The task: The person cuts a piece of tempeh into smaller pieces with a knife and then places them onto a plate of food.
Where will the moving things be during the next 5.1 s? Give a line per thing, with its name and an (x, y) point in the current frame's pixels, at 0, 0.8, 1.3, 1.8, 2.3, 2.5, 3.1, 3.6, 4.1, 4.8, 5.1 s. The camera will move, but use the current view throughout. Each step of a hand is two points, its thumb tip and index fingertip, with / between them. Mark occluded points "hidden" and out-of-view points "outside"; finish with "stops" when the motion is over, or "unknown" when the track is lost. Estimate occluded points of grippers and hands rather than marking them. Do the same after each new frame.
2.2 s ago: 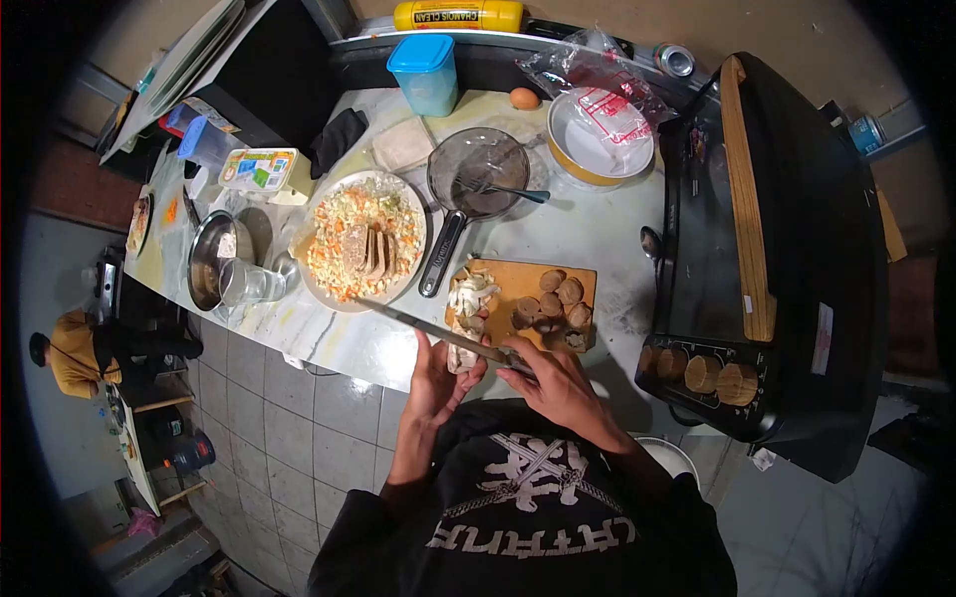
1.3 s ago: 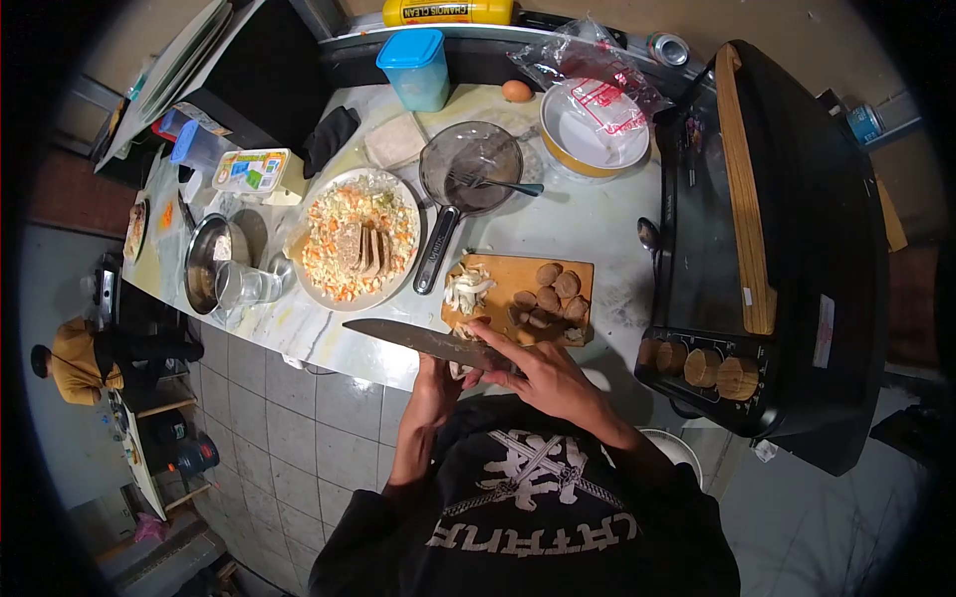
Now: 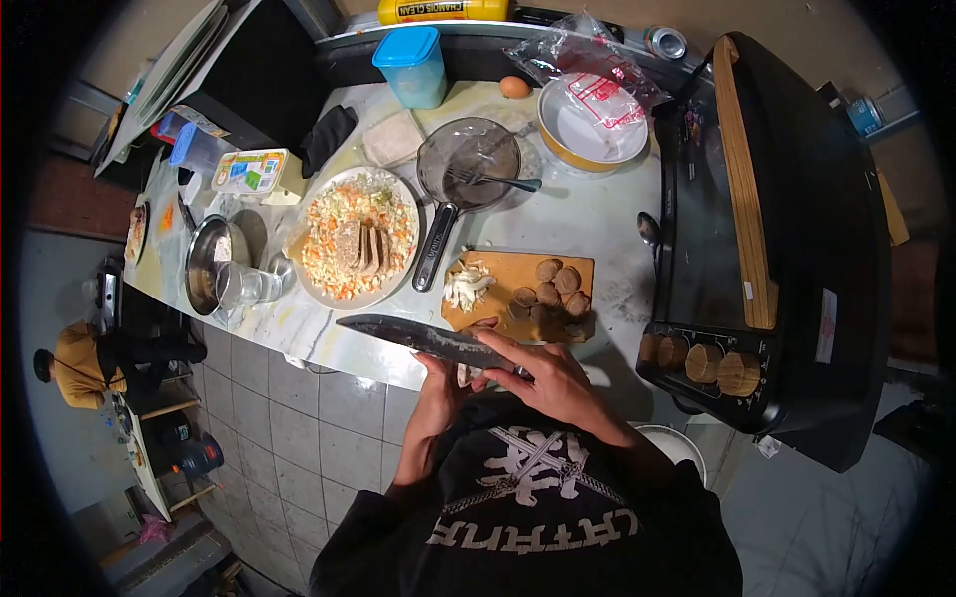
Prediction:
large kitchen knife: (450, 346) (453, 350) (453, 352) (456, 357) (457, 359) (457, 358) (457, 361) (462, 363) (463, 365) (459, 368) (469, 353)
pale piece of tempeh: (465, 372) (464, 369) (461, 371) (466, 378) (466, 381) (466, 382) (462, 382) (465, 348) (468, 348) (470, 346) (460, 372)
left hand: (414, 346)/(487, 322) (412, 348)/(480, 326) (402, 348)/(476, 318) (403, 356)/(487, 326) (397, 363)/(485, 328) (399, 359)/(487, 326) (401, 359)/(488, 327) (391, 359)/(484, 321) (392, 375)/(481, 326) (433, 367)/(476, 327) (415, 363)/(469, 327)
right hand: (489, 374)/(479, 327) (495, 385)/(483, 320) (497, 385)/(483, 323) (493, 394)/(476, 335) (493, 396)/(479, 341) (494, 392)/(479, 340) (502, 390)/(483, 340) (501, 392)/(482, 335) (501, 393)/(482, 345) (499, 393)/(479, 349) (516, 382)/(500, 338)

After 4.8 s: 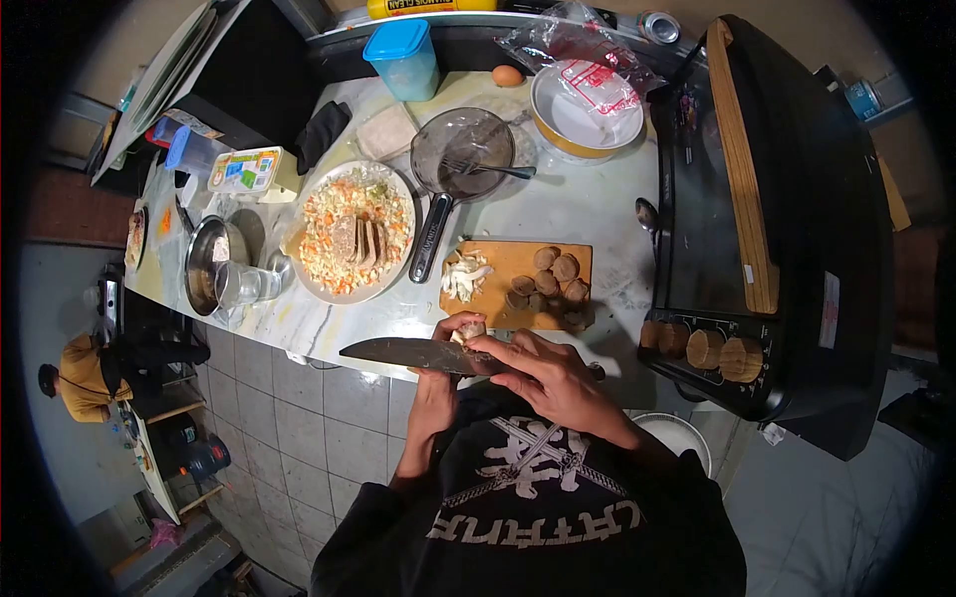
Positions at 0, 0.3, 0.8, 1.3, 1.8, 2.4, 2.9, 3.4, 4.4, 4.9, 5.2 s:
large kitchen knife: (456, 358) (466, 343) (443, 333) (434, 314) (422, 312) (402, 365) (413, 367) (416, 353) (423, 350) (427, 357) (430, 309)
pale piece of tempeh: (466, 336) (457, 363) (409, 339) (396, 339) (373, 353) (413, 346) (412, 346) (417, 332) (422, 330) (425, 336) (404, 343)
left hand: (429, 358)/(473, 316) (411, 355)/(466, 317) (371, 326)/(417, 301) (352, 335)/(404, 312) (332, 342)/(387, 325) (383, 345)/(421, 327) (398, 350)/(425, 328) (399, 342)/(430, 320) (398, 346)/(423, 314) (392, 333)/(429, 317) (361, 331)/(417, 319)
right hand: (497, 383)/(475, 338) (513, 372)/(496, 327) (487, 366)/(467, 325) (461, 337)/(458, 295) (452, 334)/(454, 300) (433, 379)/(410, 322) (453, 381)/(420, 334) (460, 372)/(425, 325) (465, 373)/(426, 334) (473, 381)/(434, 342) (487, 341)/(455, 294)

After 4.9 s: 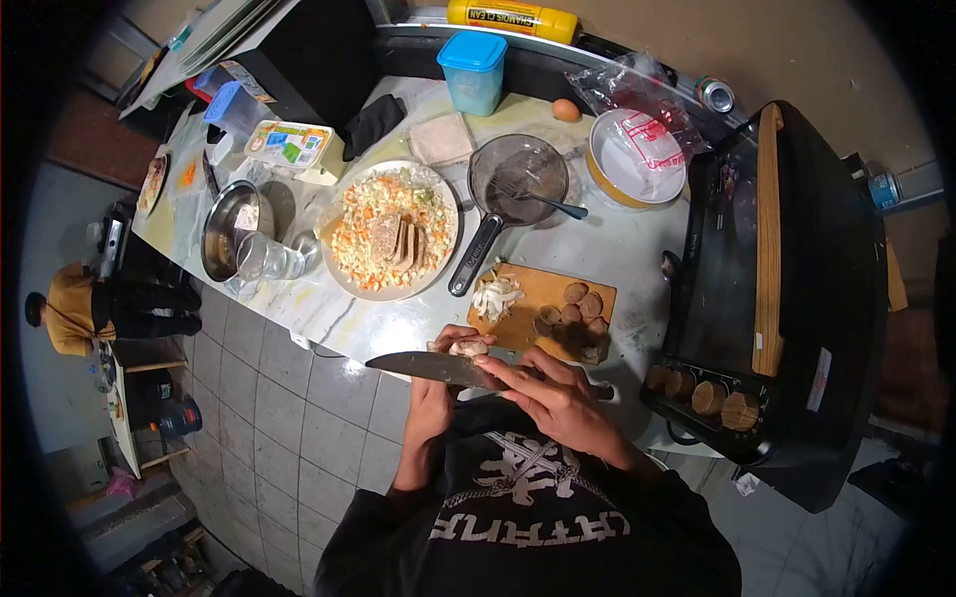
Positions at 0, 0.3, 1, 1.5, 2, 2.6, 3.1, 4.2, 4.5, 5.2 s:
large kitchen knife: (471, 372) (483, 328) (484, 323) (476, 318) (484, 315) (500, 285) (506, 289) (477, 374) (471, 378) (473, 383)
pale piece of tempeh: (468, 351) (444, 353) (456, 343) (452, 338) (448, 336) (443, 340) (447, 342) (451, 343) (449, 348) (456, 354)
left hand: (438, 343)/(472, 333) (405, 335)/(458, 332) (425, 321)/(469, 333) (425, 320)/(465, 327) (421, 319)/(461, 321) (413, 322)/(457, 323) (417, 325)/(461, 328) (421, 358)/(449, 336) (424, 360)/(453, 341) (433, 359)/(461, 351)
right hand: (507, 399)/(484, 359) (529, 366)/(513, 319) (510, 342)/(517, 296) (495, 334)/(507, 288) (505, 335)/(512, 292) (503, 309)/(505, 308) (494, 309)/(509, 299) (505, 397)/(488, 342) (492, 395)/(479, 340) (490, 405)/(472, 347)

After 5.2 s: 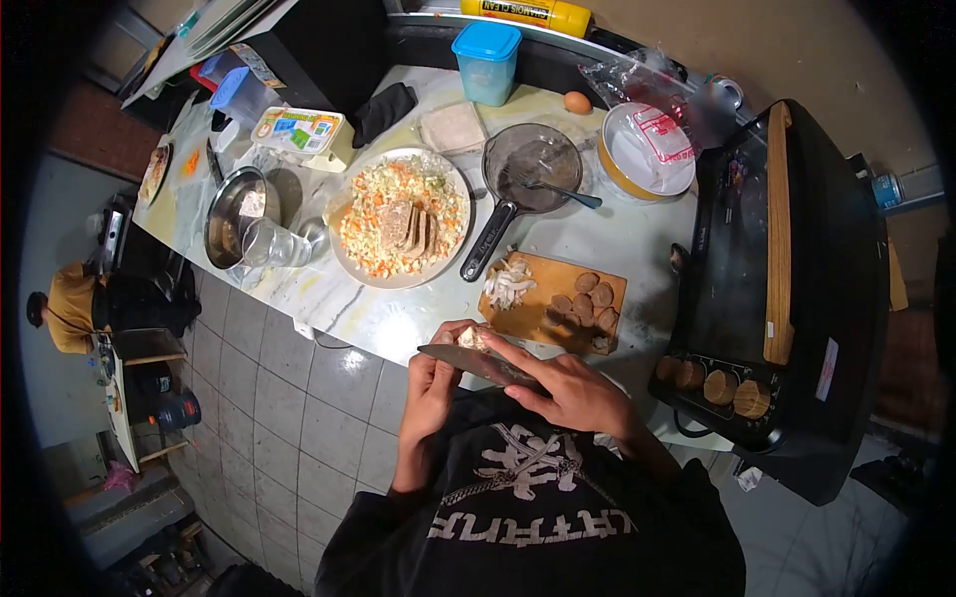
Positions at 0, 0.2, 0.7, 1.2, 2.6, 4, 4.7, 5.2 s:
right hand: (508, 391)/(492, 331) (509, 393)/(494, 331) (515, 393)/(491, 342) (516, 392)/(493, 344) (509, 386)/(489, 341) (510, 397)/(499, 342) (518, 396)/(513, 330) (521, 387)/(517, 323)

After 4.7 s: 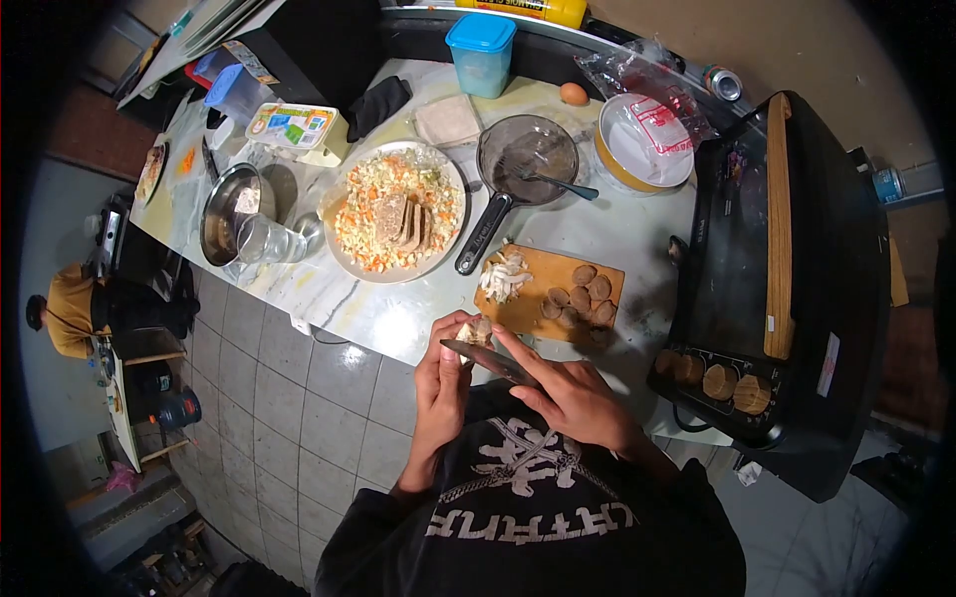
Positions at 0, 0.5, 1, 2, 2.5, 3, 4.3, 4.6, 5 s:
pale piece of tempeh: (474, 333) (475, 332) (473, 329) (477, 327) (477, 327) (479, 326) (481, 334) (490, 328) (502, 325)
left hand: (447, 344)/(477, 324) (450, 343)/(475, 319) (449, 344)/(473, 325) (454, 342)/(475, 313) (452, 343)/(475, 313) (452, 342)/(476, 313) (459, 347)/(480, 317) (469, 342)/(490, 314) (478, 341)/(497, 312)
right hand: (513, 391)/(507, 324) (516, 382)/(511, 316) (505, 385)/(498, 325) (513, 379)/(491, 334) (511, 381)/(491, 336) (506, 382)/(491, 336) (511, 389)/(501, 327) (518, 384)/(506, 333) (522, 381)/(515, 332)

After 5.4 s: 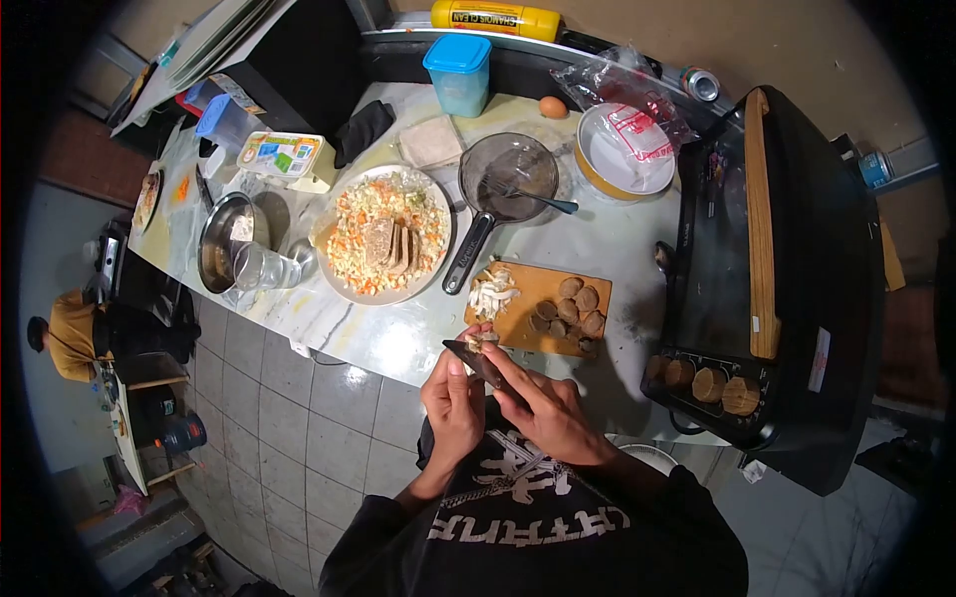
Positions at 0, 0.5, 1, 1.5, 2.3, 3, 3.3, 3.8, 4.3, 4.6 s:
large kitchen knife: (488, 370) (489, 370) (486, 368) (489, 370) (489, 362) (505, 346) (491, 356) (490, 344) (492, 319) (490, 317)
pale piece of tempeh: (476, 345) (471, 346) (470, 355) (470, 358) (466, 352) (463, 345) (458, 348) (461, 336) (469, 320) (471, 317)
left hand: (455, 360)/(473, 329) (450, 359)/(472, 328) (451, 357)/(473, 327) (452, 359)/(472, 327) (449, 352)/(467, 322) (438, 347)/(462, 320) (432, 342)/(462, 316) (438, 328)/(460, 308) (451, 314)/(468, 300) (453, 311)/(471, 297)
right hand: (498, 396)/(492, 344) (503, 393)/(486, 340) (493, 390)/(487, 335) (499, 393)/(489, 343) (497, 382)/(491, 332) (509, 364)/(506, 314) (497, 378)/(496, 327) (491, 359)/(483, 318) (500, 335)/(497, 295) (498, 335)/(489, 297)

